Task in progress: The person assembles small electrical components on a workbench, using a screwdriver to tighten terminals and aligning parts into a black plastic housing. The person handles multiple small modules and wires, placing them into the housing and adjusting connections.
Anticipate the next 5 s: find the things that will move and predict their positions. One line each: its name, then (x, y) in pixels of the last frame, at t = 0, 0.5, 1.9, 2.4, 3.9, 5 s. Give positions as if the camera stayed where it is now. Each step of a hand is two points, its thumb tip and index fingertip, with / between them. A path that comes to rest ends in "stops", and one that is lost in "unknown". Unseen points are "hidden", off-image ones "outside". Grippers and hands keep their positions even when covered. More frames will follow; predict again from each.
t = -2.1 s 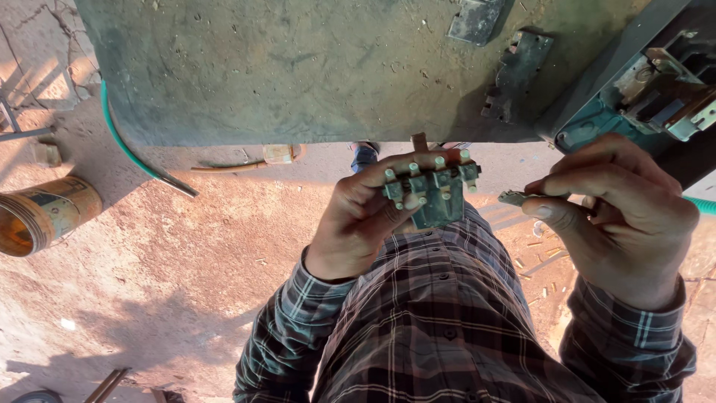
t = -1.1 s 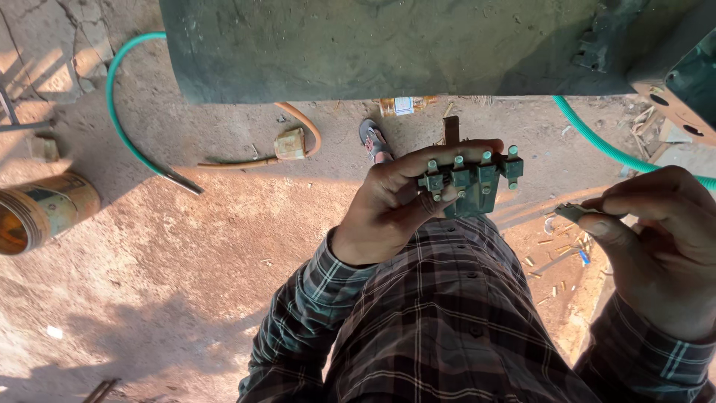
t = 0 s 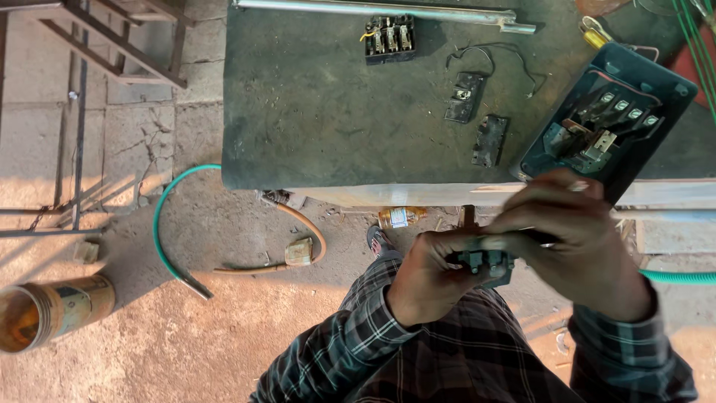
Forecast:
dark contact block with four metal terminals: (483, 263) (468, 260) (556, 302) (572, 251) (522, 277) (529, 285)
folded strip of dark sandpaper: (483, 241) (464, 238) hidden hidden hidden hidden
left hand: (496, 273)/(502, 253) (478, 269)/(488, 247) (631, 280)/(619, 216) (600, 308)/(596, 219) (542, 301)/(566, 274) (547, 311)/(557, 279)
right hand: (481, 239)/(485, 227) (463, 243)/(466, 228) (559, 273)/(532, 234) (553, 250)/(578, 229) (539, 290)/(549, 278) (541, 289)/(550, 279)

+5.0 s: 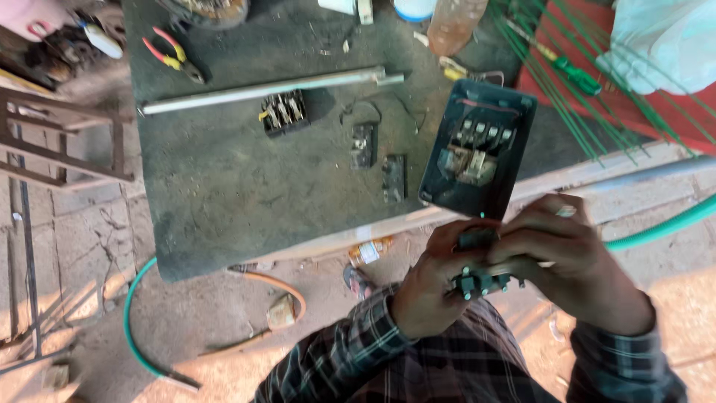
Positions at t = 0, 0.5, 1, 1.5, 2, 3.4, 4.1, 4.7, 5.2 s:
dark contact block with four metal terminals: (479, 269) (480, 265) (466, 260) (465, 265) (465, 265) (470, 270) (475, 265) (470, 260) (471, 254)
folded strip of dark sandpaper: hidden hidden (524, 251) (499, 261) hidden hidden hidden (534, 247) (504, 252)
left hand: (499, 289)/(501, 258) (496, 288)/(502, 254) (487, 291)/(499, 250) (483, 287)/(494, 258) (490, 286)/(494, 258) (499, 288)/(499, 258) (497, 290)/(503, 256) (490, 288)/(503, 250) (480, 272)/(491, 240)
right hand: (485, 270)/(488, 259) (504, 262)/(506, 254) (546, 257)/(542, 243) (492, 267)/(494, 252) (487, 269)/(485, 257) (484, 269)/(484, 259) (509, 256)/(512, 244) (549, 252)/(541, 237) (512, 260)/(513, 243)

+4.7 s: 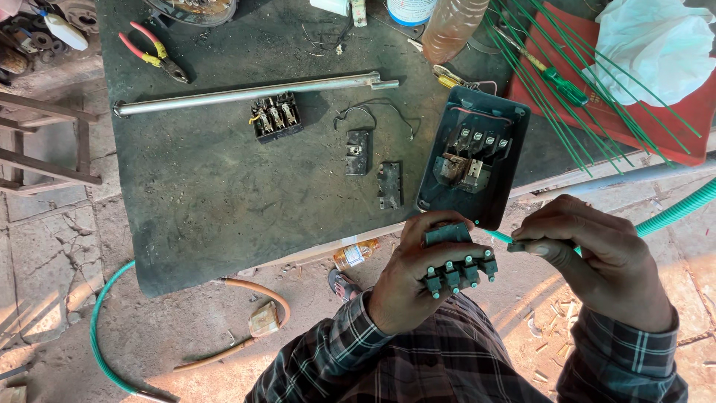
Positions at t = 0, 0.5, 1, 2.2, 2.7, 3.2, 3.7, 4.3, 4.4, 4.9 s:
dark contact block with four metal terminals: (456, 261) (458, 255) (448, 268) (446, 263) (454, 267) (451, 269) (445, 264) (441, 249) (444, 248) (447, 256)
folded strip of dark sandpaper: (518, 246) (490, 253) hidden hidden hidden hidden hidden (497, 215) (516, 208) (484, 257)
left hand: (476, 288)/(488, 250) (466, 272)/(477, 241) (465, 267)/(473, 249) (460, 270)/(469, 258) (453, 274)/(468, 259) (459, 275)/(470, 265) (460, 271)/(472, 260) (457, 271)/(460, 239) (457, 271)/(460, 240) (465, 277)/(466, 258)
right hand: (532, 251)/(524, 237) (498, 260)/(498, 243) (452, 280)/(454, 257) (462, 272)/(463, 258) (461, 267)/(462, 256) (457, 281)/(462, 266) (454, 272)/(458, 260) (507, 224)/(512, 217) (522, 215)/(534, 208) (495, 261)/(492, 246)

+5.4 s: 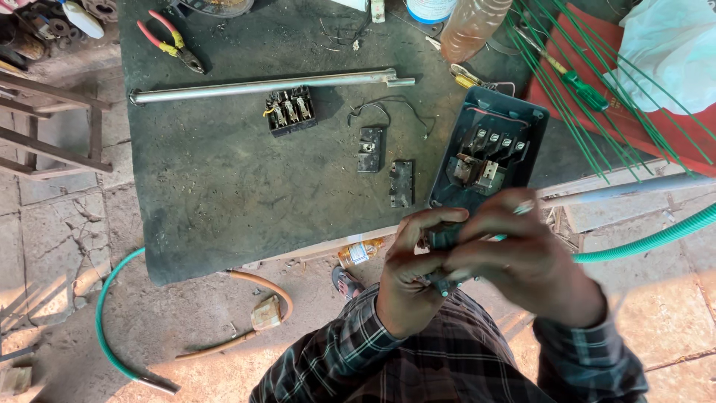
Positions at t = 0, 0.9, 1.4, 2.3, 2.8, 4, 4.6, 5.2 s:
dark contact block with four metal terminals: (445, 263) (458, 267) (462, 275) (460, 277) (462, 272) (451, 274) (444, 264) (441, 258)
folded strip of dark sandpaper: (505, 255) (519, 245) (493, 274) hidden hidden hidden hidden (529, 226)
left hand: (470, 277)/(475, 263) (473, 281)/(482, 247) (483, 294)/(488, 266) (484, 287)/(483, 269) (484, 287)/(484, 268) (472, 287)/(475, 263) (463, 284)/(471, 255) (452, 281)/(465, 250)
right hand: (461, 270)/(461, 257) (535, 253)/(538, 238) (493, 281)/(493, 265) (484, 280)/(484, 272) (488, 278)/(487, 266) (477, 279)/(473, 261) (457, 267)/(453, 251) (533, 231)/(545, 222)

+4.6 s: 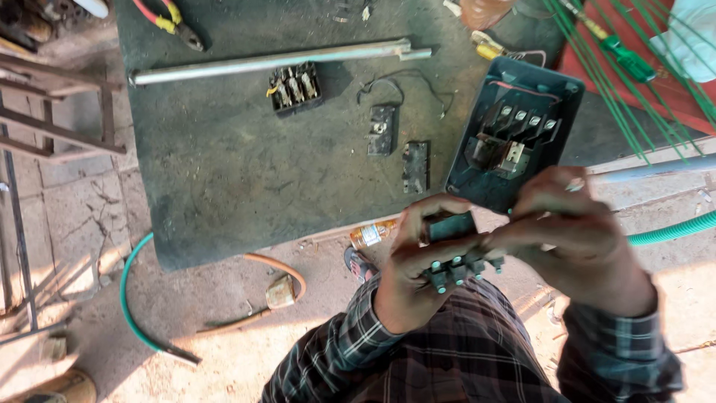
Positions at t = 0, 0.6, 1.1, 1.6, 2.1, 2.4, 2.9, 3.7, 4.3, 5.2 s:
dark contact block with four metal terminals: (456, 253) (454, 247) (443, 250) (445, 248) (443, 249) (437, 244) (430, 237) (455, 240) (450, 240) (409, 255)
folded strip of dark sandpaper: hidden (547, 216) (524, 226) (521, 230) (515, 232) (514, 230) (518, 232) (520, 243) (527, 236) (538, 227)
left hand: (476, 274)/(485, 245) (465, 271)/(478, 239) (463, 271)/(477, 231) (465, 267)/(476, 234) (468, 268)/(475, 233) (461, 261)/(466, 221) (456, 252)/(450, 205) (463, 260)/(464, 223) (452, 257)/(471, 238) (415, 272)/(404, 234)
right hand: (470, 256)/(466, 240) (551, 221)/(564, 211) (536, 233)/(536, 214) (537, 236)/(553, 215) (529, 238)/(530, 225) (527, 236)/(521, 228) (502, 252)/(507, 229) (516, 251)/(537, 232) (446, 252)/(445, 236) (545, 236)/(562, 217)

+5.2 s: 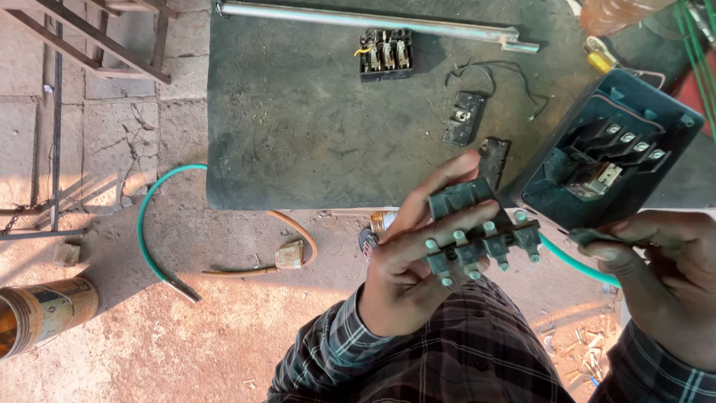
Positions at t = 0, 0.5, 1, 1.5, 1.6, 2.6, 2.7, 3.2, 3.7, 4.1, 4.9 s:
dark contact block with four metal terminals: (478, 235) (409, 139) (428, 157) (425, 156) (424, 159) (430, 160) stops
folded strip of dark sandpaper: (593, 237) (498, 220) hidden hidden hidden hidden hidden hidden hidden hidden hidden
left hand: (476, 255)/(482, 212) (414, 161)/(412, 125) (410, 171)/(428, 140) (400, 171)/(422, 139) (401, 172)/(424, 141) (408, 169)/(425, 141) (410, 168)/(425, 141) (408, 170)/(425, 143) (406, 168)/(423, 141) (405, 170)/(424, 141) (405, 177)/(427, 142)
right hand: (599, 247)/(623, 231) (486, 228)/(487, 205) (431, 197)/(430, 179) (412, 197)/(425, 181) (413, 201)/(427, 180) (419, 210)/(437, 189) stops

